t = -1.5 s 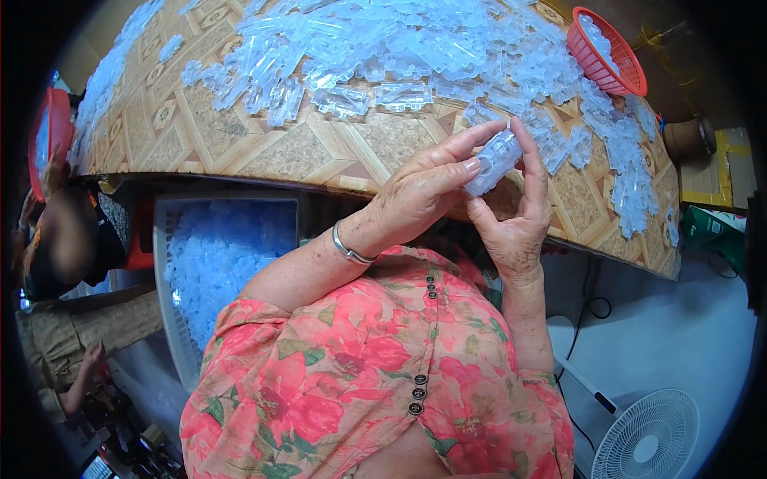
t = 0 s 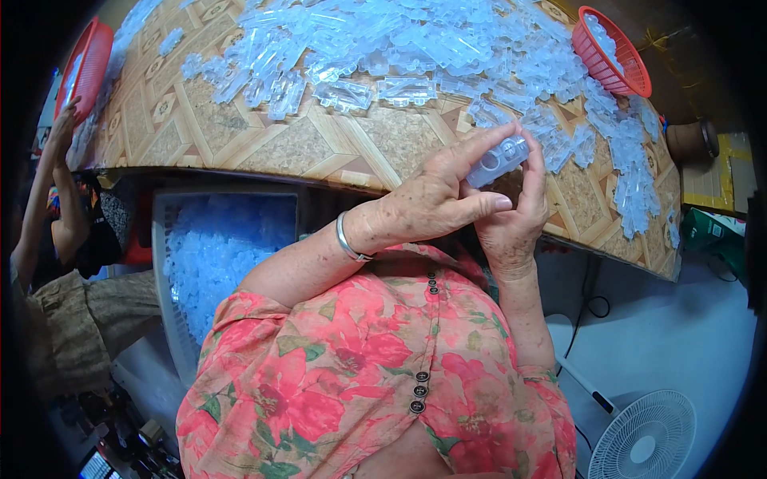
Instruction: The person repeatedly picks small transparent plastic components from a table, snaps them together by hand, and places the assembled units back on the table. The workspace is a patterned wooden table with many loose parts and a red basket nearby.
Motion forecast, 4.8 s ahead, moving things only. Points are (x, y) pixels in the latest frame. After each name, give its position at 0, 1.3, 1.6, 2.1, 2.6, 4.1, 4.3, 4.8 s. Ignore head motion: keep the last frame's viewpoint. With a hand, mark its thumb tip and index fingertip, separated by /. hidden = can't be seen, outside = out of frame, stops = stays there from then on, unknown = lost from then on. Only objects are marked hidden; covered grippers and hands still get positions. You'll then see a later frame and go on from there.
assembled clear plastic case: (497, 160) (486, 164) (488, 162) (494, 159) (496, 162) (481, 157) stops
left hand: (499, 188)/(515, 129) (469, 175)/(473, 146) (479, 173)/(482, 131) (486, 176)/(487, 136) (484, 177)/(478, 140) (468, 167)/(476, 123) (469, 179)/(469, 126) (472, 175)/(479, 137)
right hand: (461, 180)/(524, 131) (548, 139)/(553, 116) (567, 106)/(566, 91) (577, 113)/(575, 98) (558, 193)/(557, 174) (493, 163)/(505, 137) (506, 163)/(515, 141) (490, 168)/(498, 138)

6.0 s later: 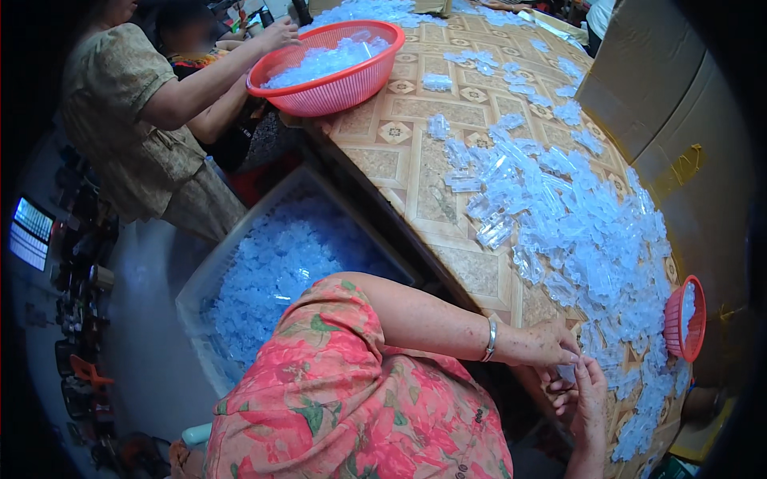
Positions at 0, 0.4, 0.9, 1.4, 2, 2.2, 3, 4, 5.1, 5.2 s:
clear plastic shell half: hidden hidden hidden hidden hidden hidden hidden hidden (639, 199) (645, 241)
left hand: (573, 361)/(579, 361) (569, 368)/(577, 366) (569, 358)/(578, 356) (365, 267)/(360, 246) (571, 169)/(576, 156) (581, 143)/(592, 128) (564, 144)/(564, 137) (618, 174)/(626, 155) (630, 216)/(642, 213) (630, 250)/(647, 250)
right hand: (581, 357)/(572, 361) (575, 361)/(572, 367) (583, 360)/(577, 355) (564, 373)/(569, 361) (550, 386)/(555, 380) (541, 392)/(549, 388) (539, 391)/(553, 385) (536, 390)/(547, 387) (553, 385)/(556, 383) (557, 382)/(562, 377)

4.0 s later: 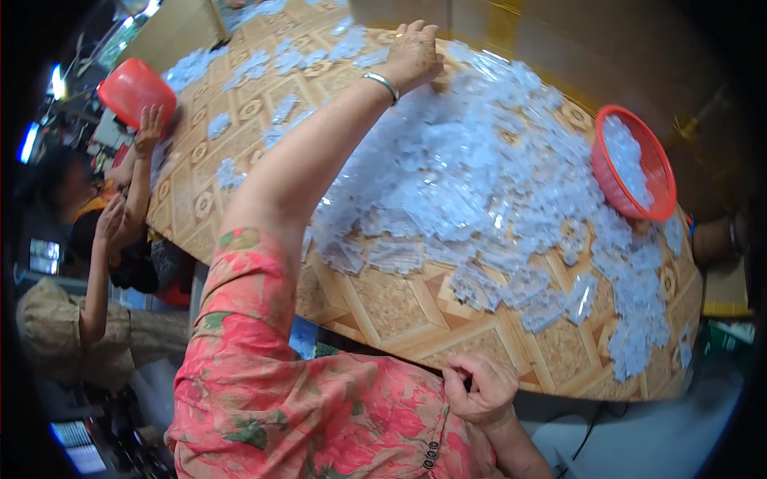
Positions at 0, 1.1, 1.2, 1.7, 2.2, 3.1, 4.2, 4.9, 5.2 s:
clear plastic shell half: hidden (459, 70) (485, 118) (483, 315) (477, 318) (475, 317) (484, 324) stops
clear plastic shell half: hidden hidden hidden hidden hidden (585, 326) (583, 348) (537, 340) (533, 342)
left hand: (443, 59)/(441, 33) (461, 98)/(476, 83) (473, 143)/(496, 127) (443, 306)/(477, 290) (456, 330)/(477, 294) (460, 324)/(470, 299) (470, 333)/(490, 299) (474, 344)/(492, 308) (471, 346)/(489, 302)
right hand: (447, 367)/(454, 361) (475, 346)/(477, 343) (478, 341)/(480, 335) (484, 328)/(516, 292) (491, 335)/(514, 305) (586, 350)/(591, 332) (568, 357)/(599, 352) (532, 353)/(556, 329) (528, 356)/(560, 330)

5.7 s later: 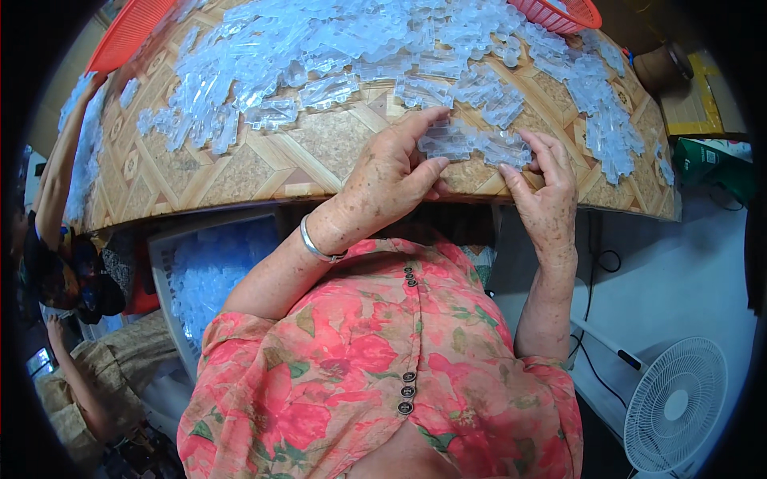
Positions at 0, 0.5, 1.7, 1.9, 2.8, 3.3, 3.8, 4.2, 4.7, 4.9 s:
clear plastic shell half: (448, 141) (449, 148) (381, 87) (394, 87) (416, 100) (441, 130) (448, 149) (446, 144) stops
clear plastic shell half: (505, 148) (541, 134) hidden hidden (545, 127) stops
clear plastic shell half: hidden hidden (476, 86) (451, 92) (443, 96) (506, 117) (502, 143) stops
left hand: (438, 161)/(446, 114) (434, 152)/(442, 115) (368, 93)/(371, 61) (379, 97)/(384, 64) (383, 104)/(412, 82) (411, 119)/(439, 111) (431, 137)/(448, 128) (426, 135)/(441, 124) stops
right hand: (505, 167)/(521, 133) (542, 151)/(559, 123) (485, 83)/(488, 71) (464, 100)/(475, 76) (440, 131)/(455, 85) (542, 123)/(507, 107) (513, 141)/(513, 120) (517, 144)/(518, 124) (519, 143)/(523, 125) (522, 144)/(525, 125)

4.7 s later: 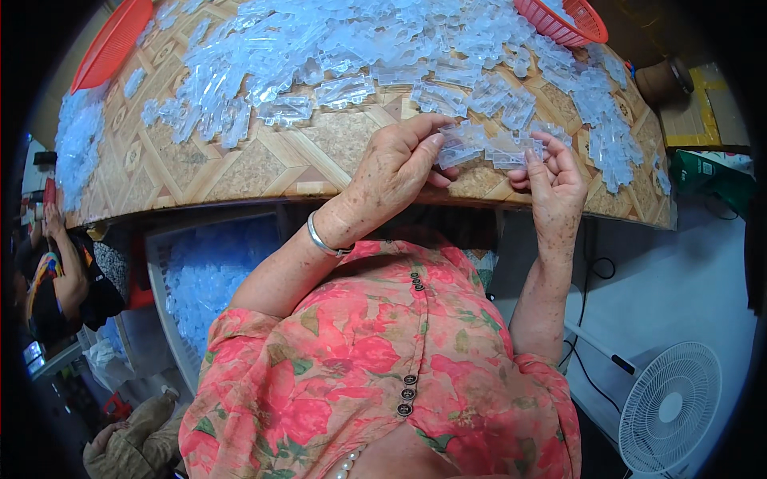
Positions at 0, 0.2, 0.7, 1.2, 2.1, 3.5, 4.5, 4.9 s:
clear plastic shell half: (460, 144) (460, 146) (486, 126) (473, 133) (476, 137) (470, 161) stops
clear plastic shell half: (513, 150) (513, 151) (497, 151) (486, 157) (534, 147) (516, 152) (513, 143) (513, 143)
left hand: (440, 138)/(452, 127) (441, 139)/(454, 127) (475, 133)/(482, 110) (457, 133)/(470, 116) (451, 126)/(471, 116) (447, 180)/(470, 138) outside outside
right hand: (527, 152)/(531, 135) (530, 153)/(533, 135) (478, 172)/(497, 146) (472, 187)/(494, 150) (571, 160)/(529, 130) (519, 165)/(537, 142) (519, 172)/(529, 157) (514, 174)/(523, 163)

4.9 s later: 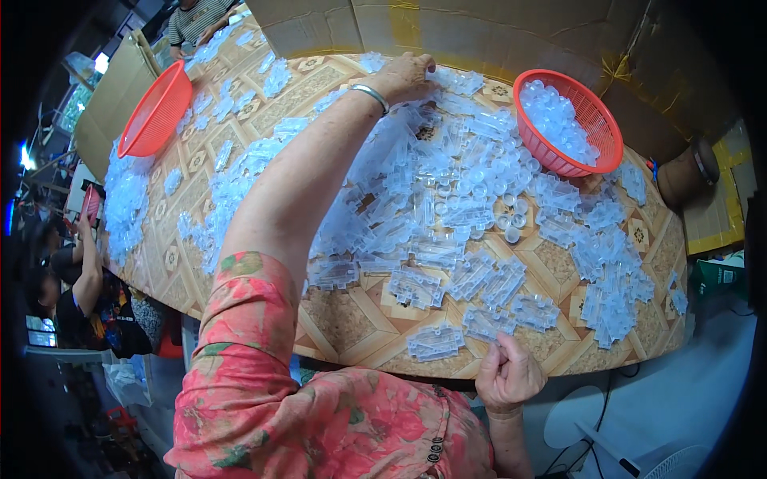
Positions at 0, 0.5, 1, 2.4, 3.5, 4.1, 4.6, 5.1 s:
clear plastic shell half: (488, 323) (488, 323) (485, 371) (446, 361) (482, 333) (473, 333) (464, 331) (464, 331)
clear plastic shell half: (445, 78) (389, 112) (472, 365) (426, 323) (432, 340) (421, 345) stops
left hand: (435, 88)/(429, 70) (407, 130)/(396, 103) (466, 392)/(482, 357) (430, 343)/(427, 291) (423, 332)/(447, 312) (411, 310)/(419, 277) (323, 88)/(323, 77) (343, 94)/(337, 82)
right hand: (495, 341)/(503, 333) (503, 328)/(510, 319) (469, 409)/(509, 303) (430, 372)/(475, 322) (515, 337)/(513, 298) (488, 335)/(490, 316) (484, 334)/(490, 319) (480, 336)/(481, 319)

